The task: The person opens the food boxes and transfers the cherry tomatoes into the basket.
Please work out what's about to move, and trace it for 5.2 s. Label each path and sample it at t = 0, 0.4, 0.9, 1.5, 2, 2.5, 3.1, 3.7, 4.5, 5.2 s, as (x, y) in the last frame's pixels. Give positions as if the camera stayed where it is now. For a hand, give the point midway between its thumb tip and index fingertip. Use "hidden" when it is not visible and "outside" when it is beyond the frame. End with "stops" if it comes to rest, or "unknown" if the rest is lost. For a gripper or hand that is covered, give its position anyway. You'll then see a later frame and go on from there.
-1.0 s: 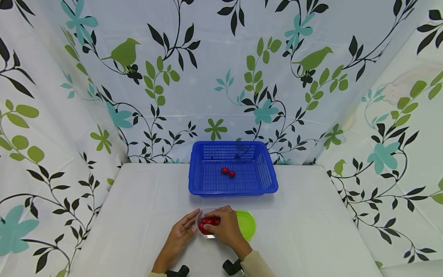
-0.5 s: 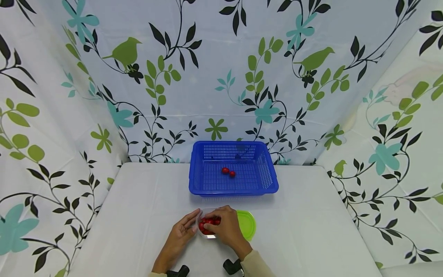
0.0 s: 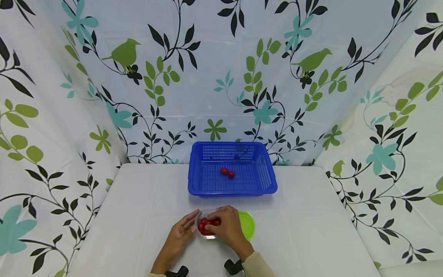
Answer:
red cherry tomato with stem: hidden hidden hidden hidden hidden hidden (208, 221) (209, 219) (210, 210) (218, 194)
right hand: (203, 222) (203, 221) (203, 222) (203, 223) (203, 223) (204, 221) (208, 215) (208, 212) (209, 204) (218, 189)

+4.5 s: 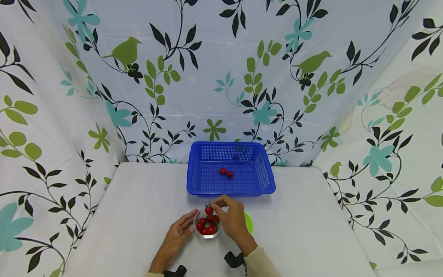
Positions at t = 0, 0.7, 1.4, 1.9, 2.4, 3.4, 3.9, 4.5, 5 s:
red cherry tomato with stem: (209, 210) (217, 194) (225, 181) (229, 173) (232, 166) (234, 166) (235, 170) stops
right hand: (208, 204) (217, 188) (226, 175) (230, 167) (232, 161) (233, 162) (235, 165) stops

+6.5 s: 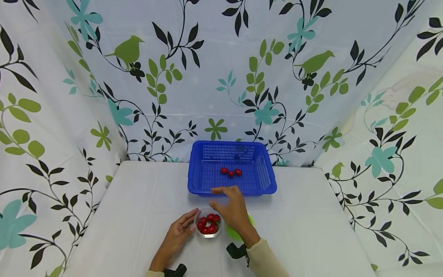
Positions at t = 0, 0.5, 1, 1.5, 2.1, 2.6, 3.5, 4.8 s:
small red cherry tomato: hidden hidden hidden hidden (202, 224) (201, 223) (204, 219) (221, 188)
right hand: (207, 196) (203, 209) (200, 216) (199, 217) (197, 222) (197, 220) (201, 216) (217, 188)

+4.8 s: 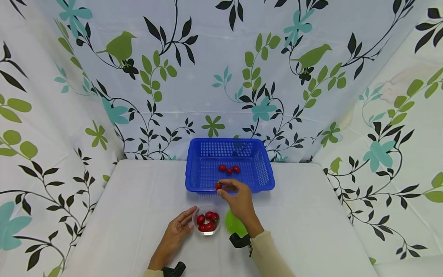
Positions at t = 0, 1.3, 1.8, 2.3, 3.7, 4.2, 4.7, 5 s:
small red cherry tomato: (219, 186) (226, 166) (225, 163) (221, 166) (221, 170) stops
right hand: (215, 186) (222, 167) (221, 164) (218, 165) (220, 170) stops

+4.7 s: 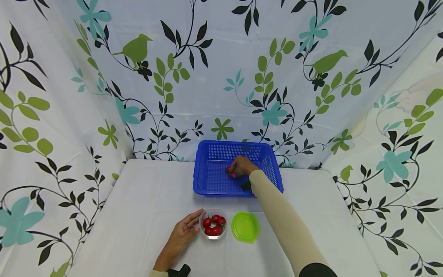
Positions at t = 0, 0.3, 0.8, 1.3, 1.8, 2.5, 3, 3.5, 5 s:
right hand: (229, 174) (229, 174) (227, 162) (228, 160) (225, 179) (217, 210) (214, 222) (212, 228) (209, 222)

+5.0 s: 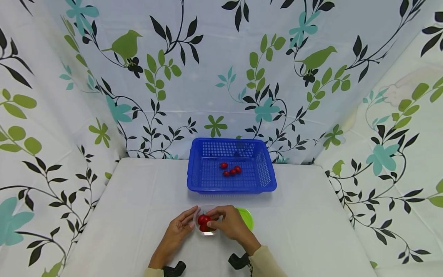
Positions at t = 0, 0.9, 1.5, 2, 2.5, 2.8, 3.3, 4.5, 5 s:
red cherry tomato: (206, 219) (214, 195) (218, 176) (220, 167) (219, 163) (218, 161) (217, 162) (220, 169) (221, 171)
right hand: (203, 219) (211, 195) (216, 176) (217, 166) (215, 162) (215, 161) (214, 162) (218, 169) (218, 171)

